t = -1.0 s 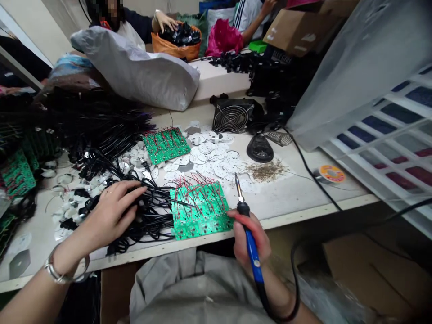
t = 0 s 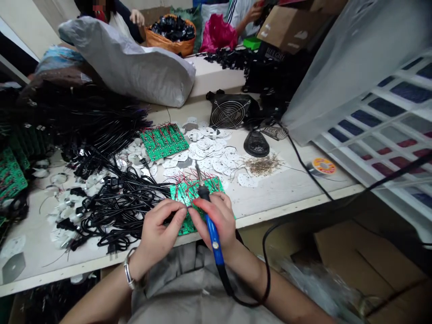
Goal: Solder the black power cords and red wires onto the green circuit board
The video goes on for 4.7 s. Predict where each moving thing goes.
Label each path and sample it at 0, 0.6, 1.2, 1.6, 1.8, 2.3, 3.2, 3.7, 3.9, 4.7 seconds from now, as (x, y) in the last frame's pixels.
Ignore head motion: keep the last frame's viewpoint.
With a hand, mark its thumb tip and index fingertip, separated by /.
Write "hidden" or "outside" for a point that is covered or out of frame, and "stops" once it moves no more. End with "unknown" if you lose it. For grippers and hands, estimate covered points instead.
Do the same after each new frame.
blue soldering iron: (211, 227) (206, 227) (210, 217) (204, 216) (205, 224) (221, 224) (219, 236) (215, 237) (215, 236) (223, 236)
black power cord: (140, 211) (139, 218) (139, 209) (139, 212) (137, 214) (132, 198) (135, 192) stops
left hand: (183, 210)/(187, 214) (185, 215)/(188, 220) (185, 211)/(190, 212) (180, 209)/(186, 212) (178, 212)/(184, 213) (159, 199)/(160, 201) (168, 197)/(167, 203) stops
right hand: (193, 207)/(192, 206) (194, 209)/(188, 211) (194, 203)/(191, 202) (191, 203)/(188, 205) (192, 206)/(189, 209) (202, 212)/(197, 209) (198, 215)/(198, 219) (194, 215)/(193, 218) (194, 214)/(194, 217) (202, 214)/(202, 217)

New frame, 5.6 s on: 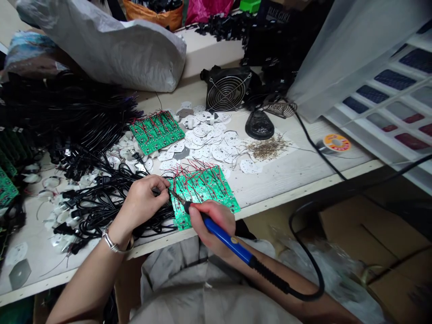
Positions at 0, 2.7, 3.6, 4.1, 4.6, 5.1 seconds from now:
blue soldering iron: (216, 230) (230, 230) (221, 223) (225, 235) (216, 232) (229, 227)
black power cord: (128, 189) (139, 179) (129, 187) stops
right hand: (192, 208)/(192, 213) (205, 208)/(202, 201) (201, 204)/(197, 201) (202, 215)/(200, 214) (193, 215)/(193, 214) (204, 210)/(202, 208)

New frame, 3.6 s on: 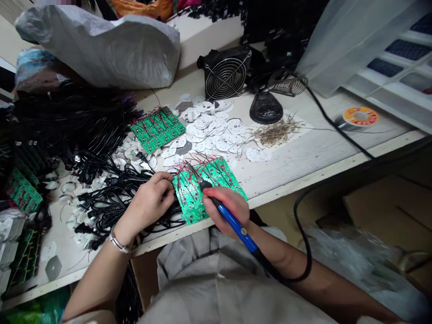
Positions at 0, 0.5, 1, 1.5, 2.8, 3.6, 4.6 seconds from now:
blue soldering iron: (227, 215) (231, 227) (222, 225) (235, 219) (232, 218) (244, 212) (265, 205)
black power cord: hidden hidden hidden hidden hidden (108, 132) (128, 189)
left hand: (172, 190)/(173, 193) (171, 191)/(173, 195) (172, 190)/(172, 195) (172, 190)/(172, 195) (171, 191)/(173, 196) (113, 137)/(111, 136) (117, 187)/(120, 174)
right hand: (205, 198)/(201, 195) (206, 209)/(204, 208) (198, 209)/(197, 208) (209, 203)/(207, 201) (209, 204)/(207, 198) (223, 198)/(219, 192) (244, 185)/(241, 180)

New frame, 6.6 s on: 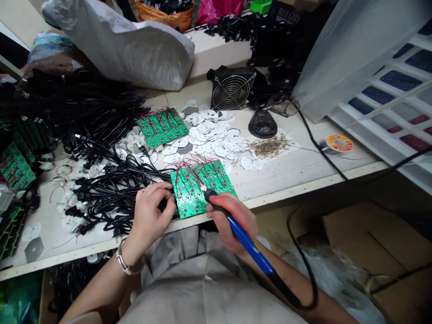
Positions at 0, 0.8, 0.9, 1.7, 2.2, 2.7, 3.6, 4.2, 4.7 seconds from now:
blue soldering iron: (236, 228) (228, 237) (228, 235) (228, 234) (233, 234) (232, 233) (233, 234) (228, 243) (226, 244)
right hand: (213, 211)/(207, 203) (208, 218)/(202, 218) (206, 218)/(202, 216) (207, 214)/(202, 213) (212, 214)/(207, 212) (211, 213)/(207, 212) (212, 215)/(207, 214) (207, 221)/(202, 220) (206, 222)/(200, 222)

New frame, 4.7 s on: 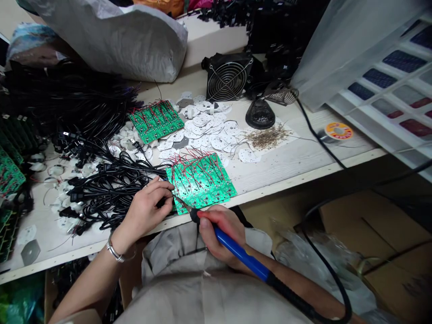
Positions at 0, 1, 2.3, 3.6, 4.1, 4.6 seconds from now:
blue soldering iron: (224, 239) (236, 229) (222, 213) (225, 212) (224, 212) (252, 256)
black power cord: hidden hidden (118, 147) (127, 196) (129, 209) (129, 213)
left hand: (170, 197)/(172, 201) (170, 197)/(173, 201) (127, 143)/(127, 144) (172, 197)/(177, 192) (174, 208)/(178, 210) (173, 207)/(173, 213)
right hand: (203, 218)/(197, 218) (215, 210)/(211, 207) (208, 201)/(204, 194) (210, 199)/(209, 191) (209, 200)/(206, 193) (225, 233)/(217, 231)

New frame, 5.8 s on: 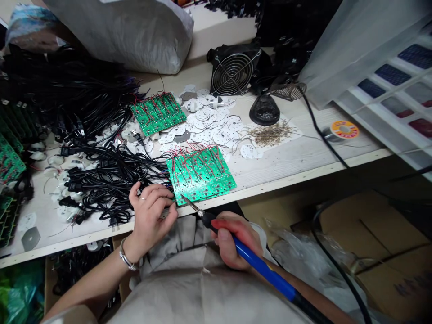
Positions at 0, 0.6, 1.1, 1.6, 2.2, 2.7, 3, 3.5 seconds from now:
blue soldering iron: (243, 248) (244, 247) (245, 248) (248, 249) (246, 252) (243, 252) (245, 251) (243, 215)
right hand: (219, 228)/(212, 225) (220, 227)/(214, 224) (221, 226)/(214, 223) (222, 228)/(217, 225) (223, 232)/(212, 230) (219, 232)/(208, 231) (223, 233)/(212, 228) (224, 201)/(225, 191)

